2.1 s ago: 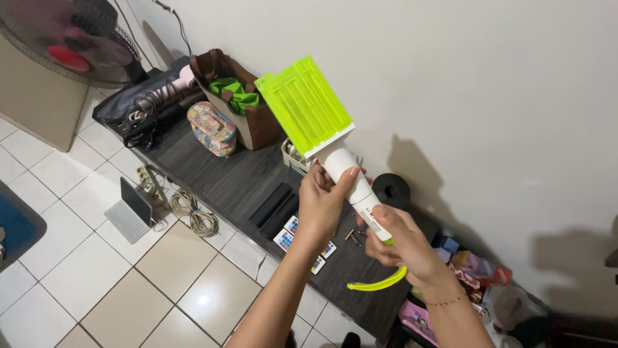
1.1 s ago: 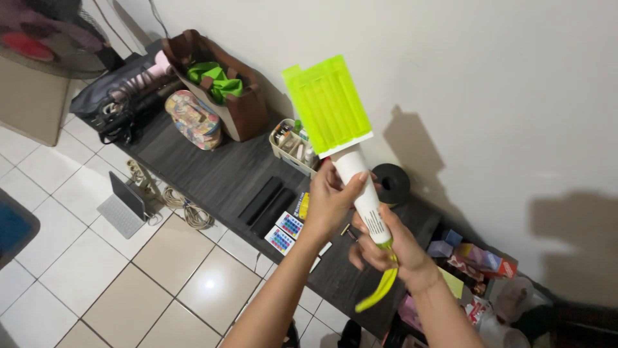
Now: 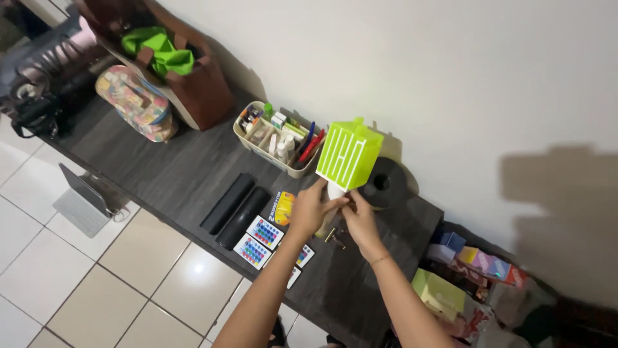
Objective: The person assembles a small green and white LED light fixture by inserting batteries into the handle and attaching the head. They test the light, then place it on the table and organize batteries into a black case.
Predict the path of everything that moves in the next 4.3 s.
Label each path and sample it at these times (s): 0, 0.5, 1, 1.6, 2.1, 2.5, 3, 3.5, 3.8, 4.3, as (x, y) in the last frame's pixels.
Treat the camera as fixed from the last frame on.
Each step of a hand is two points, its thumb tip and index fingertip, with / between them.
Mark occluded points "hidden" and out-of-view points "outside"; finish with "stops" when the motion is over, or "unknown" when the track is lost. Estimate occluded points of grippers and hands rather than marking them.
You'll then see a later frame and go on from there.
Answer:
green and white light stick: (340, 182) (406, 220) (414, 242) (403, 245) (392, 250) stops
matte black remote control: (227, 203) (227, 203) (227, 203) (227, 203) (227, 203) (227, 198) (215, 207) (256, 222) (269, 235) (240, 253)
matte black battery cover: hidden hidden hidden hidden hidden (236, 186) (229, 184) (276, 197) (290, 210) (346, 239)
left hand: (348, 200)/(333, 181) (404, 245)/(389, 213) (407, 265)/(396, 245) (399, 271)/(387, 241) (250, 224)/(243, 211) (231, 210)/(215, 189) (227, 205)/(228, 194) (273, 215)/(263, 195) (290, 236)/(282, 211) (246, 231)/(249, 226)
right hand: (342, 203)/(338, 190) (394, 235)/(400, 215) (402, 252)/(401, 247) (392, 253)/(391, 248) (300, 234)/(304, 217) (242, 197)/(248, 176) (219, 195)/(223, 174) (265, 205)/(271, 192) (294, 210)/(298, 201) (333, 213)/(336, 213)

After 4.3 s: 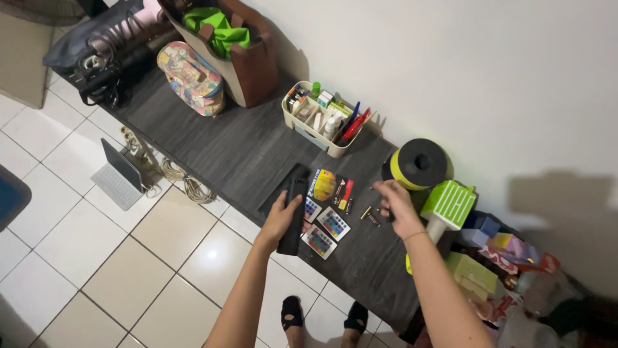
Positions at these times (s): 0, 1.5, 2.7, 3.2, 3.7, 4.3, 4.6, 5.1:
matte black remote control: (293, 217) (329, 238) (399, 273) (392, 258) (377, 253) (333, 205) (333, 216) (331, 211)
matte black battery cover: (389, 213) hidden (501, 301) (493, 273) (455, 195) (383, 193) (375, 193) (374, 187)
black and gold battery: (366, 213) (364, 221) (414, 213) (400, 182) (382, 176) (330, 172) (329, 188) (327, 183)
black and gold battery: (374, 219) hidden hidden hidden hidden hidden hidden (364, 182)
left hand: (300, 196)/(300, 193) (338, 222)/(338, 217) (384, 218)/(404, 167) (384, 195)/(399, 156) (381, 199)/(385, 160) (334, 176)/(335, 172) (329, 188)/(332, 189) (324, 185)/(330, 184)
right hand: (378, 187)/(380, 188) (361, 218)/(365, 213) (417, 252)/(443, 258) (416, 228)/(420, 203) (382, 212)/(451, 189) (386, 188)/(385, 182) (370, 195)/(374, 189) (363, 186)/(364, 174)

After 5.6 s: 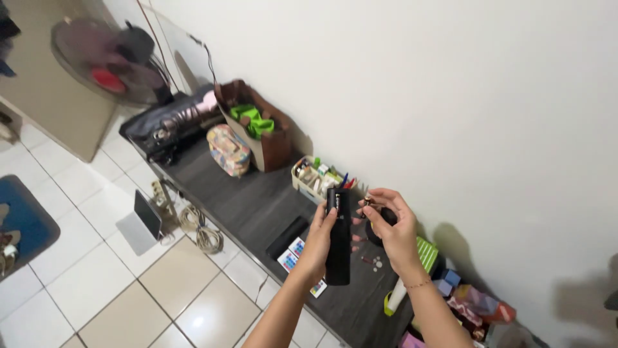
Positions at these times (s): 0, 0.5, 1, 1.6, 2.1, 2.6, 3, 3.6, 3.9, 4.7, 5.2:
matte black remote control: (338, 238) (335, 234) (344, 247) (350, 250) (344, 241) (350, 247) (350, 248) (347, 243) (343, 240) (328, 240) (290, 233)
matte black battery cover: (386, 217) (397, 195) (396, 180) (402, 186) (392, 200) (389, 180) (370, 181) (360, 189) (357, 194) (341, 197) (301, 212)
black and gold battery: (337, 202) (342, 184) (350, 193) (353, 192) (344, 186) (360, 201) (359, 210) hidden hidden hidden hidden
black and gold battery: (368, 201) (357, 194) (362, 190) (364, 192) (350, 189) (366, 203) (365, 213) hidden hidden hidden hidden
left hand: (334, 209)/(342, 202) (339, 198)/(346, 191) (353, 199)/(357, 199) (352, 196)/(361, 200) (349, 194)/(354, 191) (353, 201)/(364, 201) (344, 195)/(370, 206) (349, 197)/(364, 198) (343, 198)/(360, 199) (335, 199)/(348, 194) (305, 224)/(298, 210)
right hand: (366, 208)/(369, 193) (365, 201)/(365, 191) (359, 201)/(366, 179) (366, 200)/(368, 190) (357, 200)/(354, 179) (395, 170)/(388, 153) (371, 172)/(373, 156) (365, 179)/(371, 169) (359, 186)/(368, 171) (347, 195)/(348, 188) (305, 207)/(307, 202)

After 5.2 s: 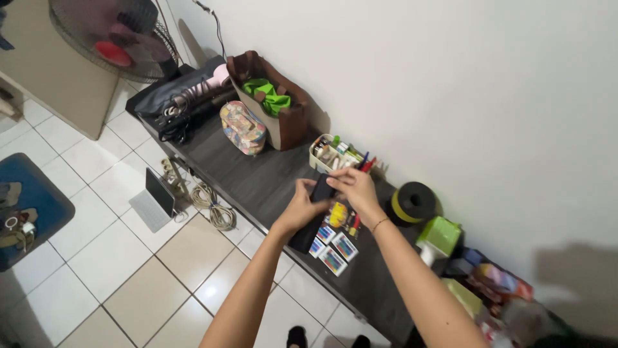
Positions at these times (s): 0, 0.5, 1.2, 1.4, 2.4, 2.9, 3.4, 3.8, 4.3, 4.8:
matte black remote control: (314, 208) (296, 197) (298, 201) (299, 197) (293, 202) stops
glossy black remote control: hidden (310, 218) (307, 220) (308, 214) (373, 214) (355, 236) (364, 217) (384, 189) (380, 183) (377, 183)
matte black battery cover: (324, 186) (301, 191) (303, 195) (304, 191) stops
glossy black battery cover: hidden (320, 205) (316, 207) (318, 201) (403, 188) (407, 194) (410, 200) (426, 163) (416, 151) hidden
red battery: (391, 233) (391, 233) (391, 233) (391, 233) (391, 233) (389, 237) (403, 193) (401, 154) (393, 142) (384, 144)
left hand: (330, 198)/(321, 184) (302, 207)/(293, 191) (301, 211)/(293, 192) (303, 205)/(297, 189) (384, 208)/(379, 195) (357, 224)/(359, 216) (358, 201)/(365, 193) (372, 168)/(384, 155) (381, 155)/(381, 145) (380, 158)/(376, 143)
right hand: (330, 180)/(330, 175) (318, 218)/(320, 195) (310, 216)/(319, 197) (310, 209)/(314, 194) (402, 189)/(400, 181) (389, 241)/(389, 235) (396, 194)/(398, 186) (400, 155)/(406, 146) (389, 150)/(392, 135) (380, 151)/(386, 147)

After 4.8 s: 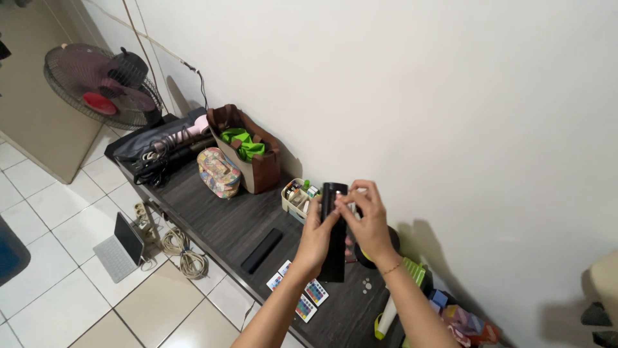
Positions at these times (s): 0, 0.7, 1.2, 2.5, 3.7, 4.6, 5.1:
glossy black remote control: (333, 233) (319, 254) (311, 270) (338, 241) (341, 246) (337, 252) (337, 251)
glossy black battery cover: hidden hidden hidden hidden (366, 221) (349, 210) (346, 212)
red battery: (338, 198) (326, 233) (316, 256) (336, 203) (348, 214) hidden hidden
red battery: hidden hidden (356, 263) (331, 208) (342, 214) hidden hidden
left hand: (337, 210)/(334, 196) (325, 240)/(323, 230) (309, 257)/(310, 250) (321, 212)/(325, 198) (332, 215)/(338, 202) (323, 213)/(347, 209) (343, 226)/(345, 207)
right hand: (337, 204)/(341, 200) (344, 239)/(346, 230) (359, 270)/(354, 262) (332, 229)/(330, 210) (338, 226)/(350, 191) (350, 213)/(351, 190) (347, 218)/(348, 200)

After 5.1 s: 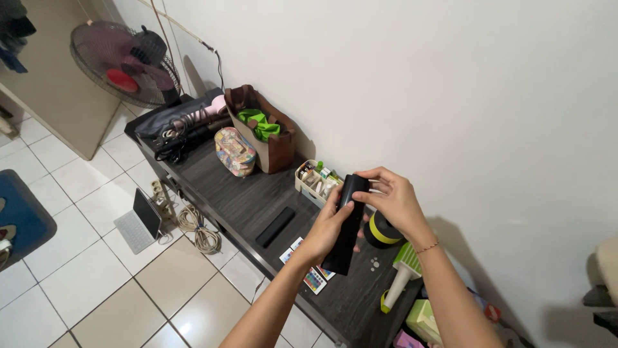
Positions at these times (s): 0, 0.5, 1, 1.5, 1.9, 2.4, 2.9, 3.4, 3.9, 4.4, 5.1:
glossy black remote control: (346, 225) (327, 226) (285, 211) (269, 222) (269, 223) stops
glossy black battery cover: (356, 189) (336, 196) (292, 202) (275, 211) stops
small LED remote with colored buttons and black back: (298, 246) (298, 246) (298, 246) (298, 246) (301, 246) (306, 249) (316, 209) (375, 198) (386, 199) (373, 199) (349, 200)
left hand: (352, 203)/(355, 187) (342, 215)/(330, 188) (288, 227)/(282, 206) (273, 234)/(267, 214) (273, 234)/(266, 216) (289, 254)/(289, 240) (314, 209)/(321, 208) (353, 211)/(330, 163) (364, 227)/(355, 167) (357, 222)/(342, 169) (346, 223)/(328, 178)
right hand: (356, 197)/(358, 179) (335, 200)/(339, 189) (297, 211)/(298, 201) (307, 240)/(306, 233) (307, 268)/(298, 244) (308, 263)/(304, 244) (326, 214)/(321, 204) (376, 202)/(377, 181) (381, 205)/(383, 183) (364, 223)/(372, 182) (354, 221)/(362, 202)

